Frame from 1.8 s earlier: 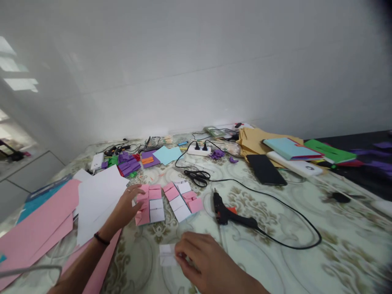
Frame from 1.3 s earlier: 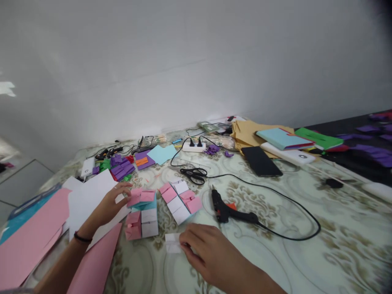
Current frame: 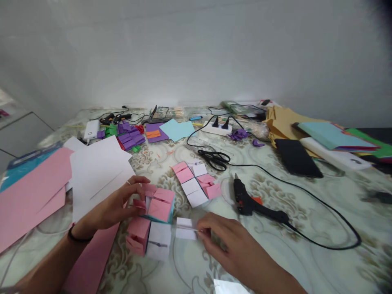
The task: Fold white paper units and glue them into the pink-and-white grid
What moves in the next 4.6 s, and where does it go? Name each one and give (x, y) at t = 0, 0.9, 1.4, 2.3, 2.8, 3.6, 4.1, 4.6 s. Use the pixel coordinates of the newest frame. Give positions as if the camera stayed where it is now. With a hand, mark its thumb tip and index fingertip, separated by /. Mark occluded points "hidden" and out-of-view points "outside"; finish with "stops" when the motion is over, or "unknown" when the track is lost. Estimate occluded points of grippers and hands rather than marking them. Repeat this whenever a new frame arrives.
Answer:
pink-and-white folded paper grid: (151, 221) (161, 232) (163, 232) (170, 234) (166, 233) (165, 241) stops
small folded white paper unit: (186, 229) hidden hidden (212, 266) (212, 266) (210, 240) (191, 218) (196, 214)
left hand: (143, 206)/(140, 205) (153, 218)/(164, 223) (153, 217)/(164, 222) (149, 217)/(154, 215) (156, 215)/(163, 217) (167, 233)/(182, 219) (169, 234)/(176, 227) (168, 230)/(179, 229)
right hand: (204, 230)/(199, 236) (181, 237)/(173, 225) (183, 248)/(174, 241) (205, 240)/(201, 247) (193, 231)/(189, 235) (215, 237)/(217, 242) (193, 220)/(192, 221) (196, 215)/(195, 218)

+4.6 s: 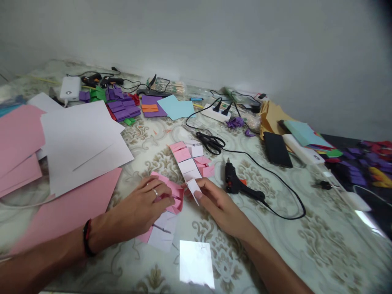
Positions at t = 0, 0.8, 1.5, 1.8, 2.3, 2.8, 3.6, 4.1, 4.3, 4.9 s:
pink-and-white folded paper grid: (157, 212) (159, 213) (157, 211) (155, 210) (154, 214) (153, 212) (157, 220) stops
small folded white paper unit: (194, 190) (199, 192) (187, 204) (188, 206) (192, 197) (184, 206) (173, 194) (171, 193) (170, 175) (152, 163)
black hot glue gun: (235, 182) (235, 182) (235, 182) (235, 182) (235, 182) (235, 182) (235, 182) (235, 182) (236, 180) (217, 191)
left hand: (163, 204)/(175, 203) (163, 207)/(168, 211) (166, 202)/(173, 200) (166, 201)/(171, 203) (167, 210)/(173, 212) (166, 200)/(176, 193) (163, 210)/(168, 210) (168, 193)/(170, 196) (165, 174)/(164, 177) (149, 167)/(154, 159)
right hand: (194, 191)/(191, 194) (201, 192)/(199, 201) (191, 201)/(186, 205) (193, 202)/(190, 211) (194, 193)/(197, 207) (190, 203)/(195, 215) (185, 196)/(179, 198) (186, 195)/(182, 195) (237, 182)/(229, 175) unknown

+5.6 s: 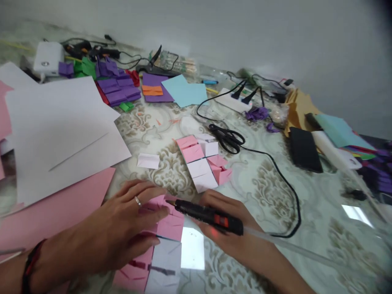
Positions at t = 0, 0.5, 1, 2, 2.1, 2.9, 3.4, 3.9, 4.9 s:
black hot glue gun: (208, 216) (220, 228) (222, 231) (238, 226) (238, 227) (219, 231) (221, 239) (226, 238) (237, 226)
left hand: (151, 225)/(170, 217) (154, 223)/(169, 215) (154, 221)/(170, 213) (152, 225)/(165, 212) (152, 224)/(165, 210) (160, 224)/(166, 214) (160, 223)/(164, 214) (158, 224)/(162, 212) (158, 218)/(161, 210)
right hand: (199, 215)/(208, 226) (204, 219)/(208, 226) (206, 219)/(210, 228) (219, 215)/(232, 227) (217, 216)/(228, 226) (202, 220)/(208, 226) (200, 226)/(209, 232) (205, 223)/(218, 234) (216, 219)/(219, 225)

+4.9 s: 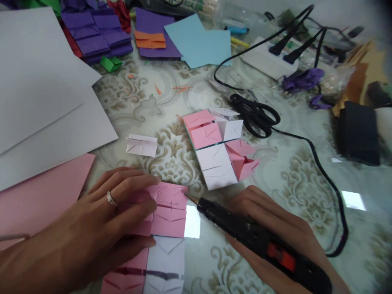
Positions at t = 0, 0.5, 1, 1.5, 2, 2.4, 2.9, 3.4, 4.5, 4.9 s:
small folded white paper unit: (141, 145) (141, 145) (141, 145) (141, 145) (141, 145) (141, 145) (141, 145) (151, 138) (177, 193) (178, 194)
black hot glue gun: (260, 241) (258, 242) (259, 247) (252, 237) (301, 253) (354, 195) (309, 203) stops
left hand: (149, 223)/(153, 213) (148, 221)/(154, 211) (148, 221)/(154, 210) (146, 221)/(152, 212) (121, 203)/(134, 183) (121, 203)/(128, 198) (127, 216)/(139, 215) (135, 219)/(144, 221) (134, 211)/(141, 221) (135, 209)/(147, 217)
right hand: (229, 226)/(234, 236) (229, 224)/(243, 240) (228, 231)/(239, 240) (233, 226)/(226, 229) (266, 235)/(264, 236) (323, 194)/(335, 195) (211, 148)/(207, 143) (140, 143)/(140, 145) (177, 195)/(171, 199) (176, 196)/(169, 198)

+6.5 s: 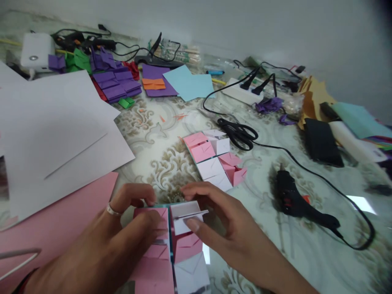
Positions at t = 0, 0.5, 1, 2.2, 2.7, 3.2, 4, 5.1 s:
pink-and-white folded paper grid: (171, 252) (164, 262) (154, 286) outside (163, 288) (165, 289) outside outside
small folded white paper unit: (187, 216) (181, 227) (169, 253) (162, 248) (158, 243) (160, 240) (159, 247) (164, 246)
left hand: (132, 220)/(154, 223) (160, 224)/(161, 233) (157, 244)/(132, 276) (169, 239)/(157, 261) (164, 227)/(153, 249) (168, 222)/(150, 250) (166, 228)/(137, 261) (166, 231)/(141, 260)
right hand: (188, 217)/(184, 195) (195, 232)/(186, 214) (191, 252)/(177, 243) (178, 247)/(183, 259) (171, 251)/(184, 266) (173, 244)/(185, 262) (166, 269)/(171, 269) (169, 246)/(201, 267)

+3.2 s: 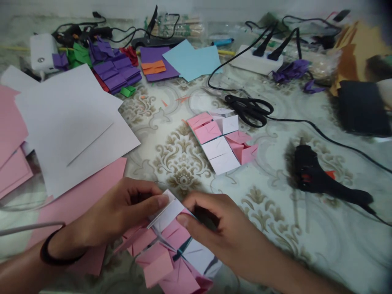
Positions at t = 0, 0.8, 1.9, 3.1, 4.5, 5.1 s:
pink-and-white folded paper grid: (171, 248) (173, 255) (174, 252) (181, 249) (186, 249) (189, 256)
small folded white paper unit: (166, 212) (166, 217) (170, 216) (172, 213) (178, 210) (182, 216)
left hand: (171, 195)/(157, 219) (171, 201)/(147, 227) (170, 203)/(151, 227) (170, 209)/(155, 229) (170, 210)/(150, 229) (170, 222)/(152, 236)
right hand: (178, 214)/(190, 229) (174, 235)/(178, 236) (174, 215)/(204, 233) (177, 207)/(195, 225) (181, 217)/(186, 227) (184, 232)/(190, 234)

